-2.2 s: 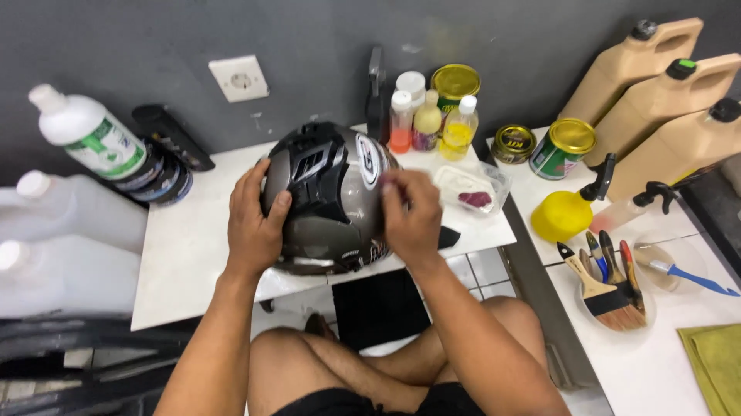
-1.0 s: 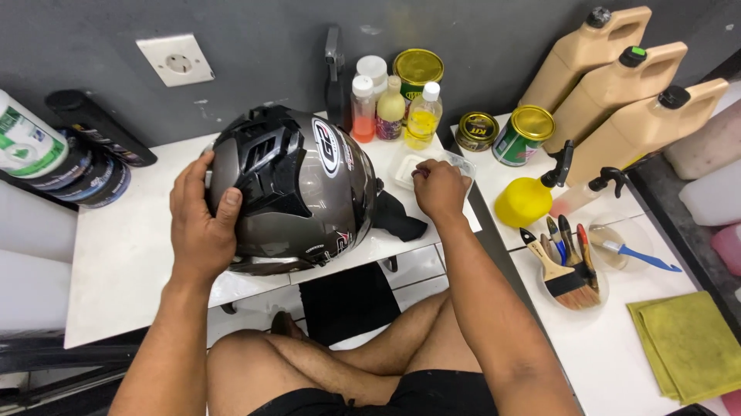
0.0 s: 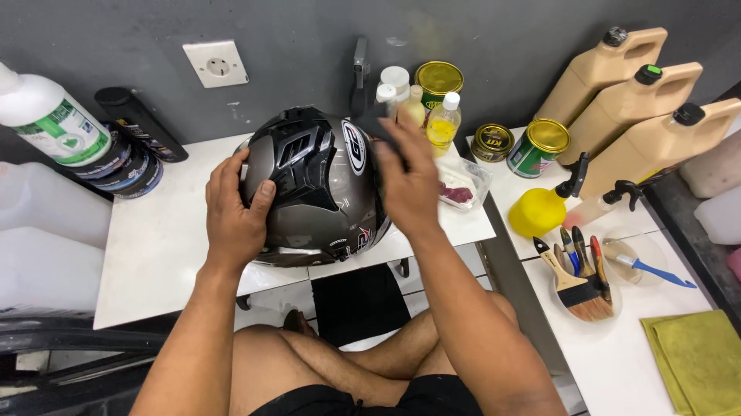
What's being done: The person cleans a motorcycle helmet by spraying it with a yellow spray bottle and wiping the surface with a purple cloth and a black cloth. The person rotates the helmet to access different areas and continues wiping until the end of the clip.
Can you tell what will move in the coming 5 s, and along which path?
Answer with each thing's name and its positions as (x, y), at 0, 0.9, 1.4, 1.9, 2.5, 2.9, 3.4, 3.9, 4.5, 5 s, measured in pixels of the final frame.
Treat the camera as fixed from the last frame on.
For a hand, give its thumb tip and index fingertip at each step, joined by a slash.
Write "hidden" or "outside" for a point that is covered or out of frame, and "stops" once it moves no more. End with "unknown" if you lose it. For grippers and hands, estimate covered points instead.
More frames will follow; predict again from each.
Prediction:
black cloth: (380, 129) (372, 199) (375, 245) (382, 246) (349, 222) (370, 203) (384, 207) (381, 199) (366, 214) (388, 195)
left hand: (270, 181)/(246, 151) (271, 183)/(247, 152) (272, 179)/(248, 151) (290, 187)/(235, 173) (286, 174)/(250, 189) (275, 180)/(251, 187) (276, 181)/(254, 186) stops
right hand: (381, 147)/(381, 119) (349, 248)/(347, 227) (357, 277)/(356, 257) (377, 242)/(372, 235) (312, 247)/(300, 230) (341, 222)/(329, 204) (374, 222)/(355, 208) (367, 202)/(358, 193) (354, 222)/(346, 213) (380, 198)/(373, 186)

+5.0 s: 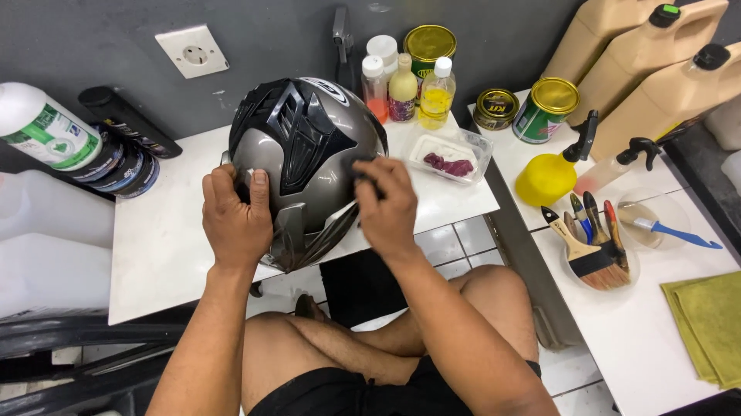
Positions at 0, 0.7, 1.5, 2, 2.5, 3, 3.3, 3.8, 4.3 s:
black cloth: (361, 176) (343, 211) (325, 203) (401, 201) (417, 212) stops
yellow spray bottle: (548, 178) (548, 178) (548, 178) (548, 178) (548, 178) (545, 174) (561, 168) (438, 316) (420, 322)
right hand: (365, 178)/(356, 167) (348, 214)/(336, 215) (328, 202)/(317, 201) (393, 208)/(395, 199) (575, 146)/(613, 164) (561, 136)/(577, 128) (593, 121)/(636, 97) (398, 269)/(398, 235) (391, 277)/(385, 248)

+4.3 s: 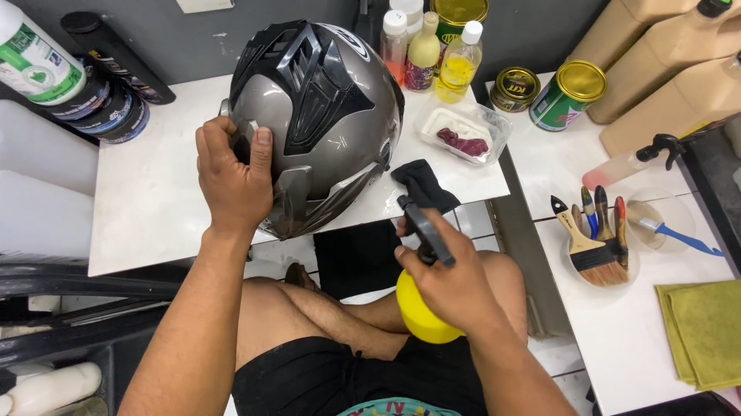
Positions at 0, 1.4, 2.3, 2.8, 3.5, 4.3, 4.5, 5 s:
black cloth: (424, 187) (424, 187) (424, 187) (424, 187) (427, 172) (388, 142) (384, 137) (365, 142)
yellow spray bottle: (428, 303) (574, 163) (565, 157) stops
right hand: (401, 253)/(398, 222) (593, 128)/(631, 92) (588, 115)/(605, 97) (574, 158)/(617, 161) (435, 165)/(446, 167) (375, 126)/(380, 117) (368, 124)/(373, 113) (352, 132)/(353, 123)

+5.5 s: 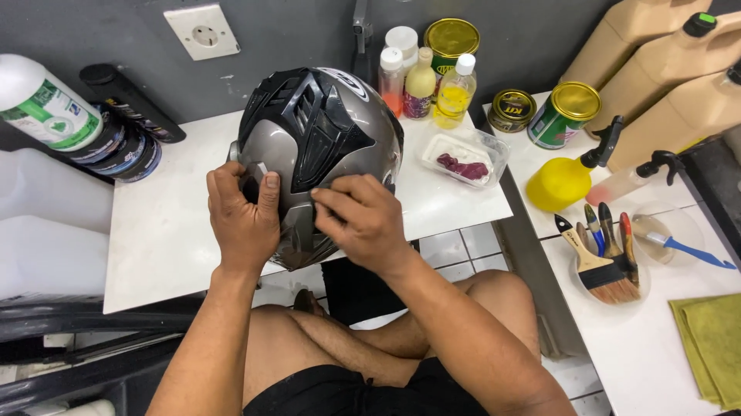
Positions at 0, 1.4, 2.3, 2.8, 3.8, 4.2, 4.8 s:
black cloth: (328, 208) (352, 230) (375, 229) (379, 204) (387, 209) (367, 211) (340, 221)
right hand: (318, 200)/(313, 195) (332, 220)/(329, 220) (375, 185)/(378, 179) (362, 198)/(367, 188) (387, 174)/(388, 167) (352, 201)/(351, 199) (318, 221)/(323, 224)

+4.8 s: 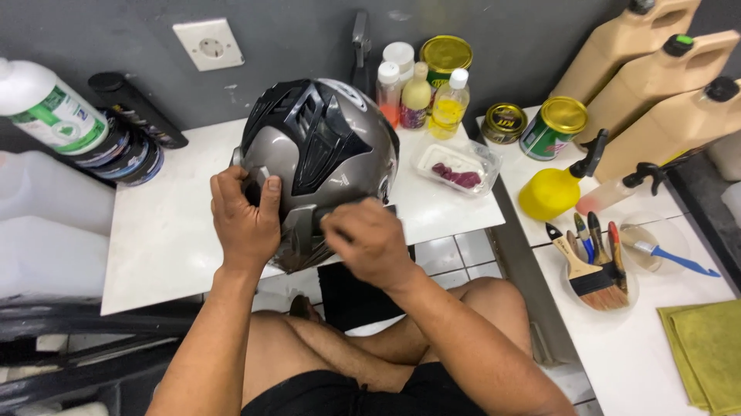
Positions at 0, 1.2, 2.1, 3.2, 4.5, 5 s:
black cloth: (338, 224) (362, 191) (331, 207) (369, 215) (347, 214) (380, 187)
right hand: (317, 224)/(322, 226) (345, 178)/(344, 174) (323, 196)/(320, 195) (362, 187)/(363, 183) (329, 203)/(330, 197) (374, 167)/(375, 162)

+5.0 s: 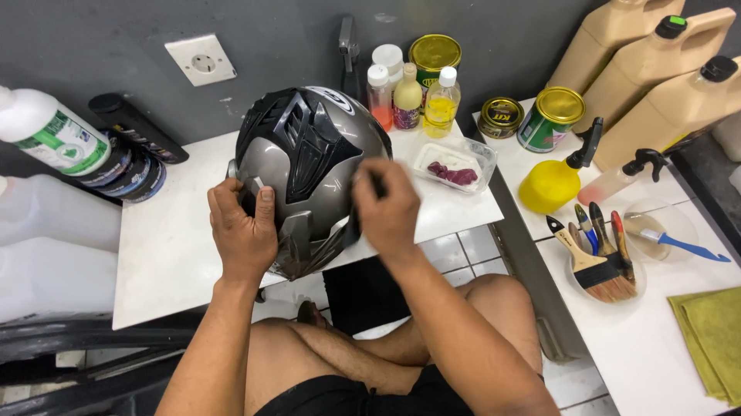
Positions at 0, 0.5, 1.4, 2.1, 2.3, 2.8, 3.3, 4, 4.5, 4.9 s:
gray motorcycle helmet: (313, 179) (311, 181) (312, 181) (310, 186) (299, 187) (278, 186) (283, 184) (291, 182) (280, 181) (282, 175)
black cloth: (370, 191) (379, 188) (328, 222) (370, 250) (365, 248) (314, 132) (351, 217) (345, 210) (348, 224) (339, 216)
left hand: (263, 188)/(242, 187) (264, 188)/(242, 189) (266, 189)/(243, 188) (313, 243)/(222, 201) (280, 251)/(208, 194) (252, 253)/(189, 187) (251, 250)/(189, 186) (264, 249)/(198, 187) (232, 209)/(178, 165) (243, 193)/(199, 156)
right hand: (364, 171)/(364, 166) (368, 174)/(370, 170) (314, 217)/(312, 210) (372, 211)/(381, 188) (353, 247)/(361, 212) (312, 145)/(305, 113) (348, 228)/(349, 209) (349, 214)/(337, 198) (361, 219)/(341, 171) (351, 211)/(325, 171)

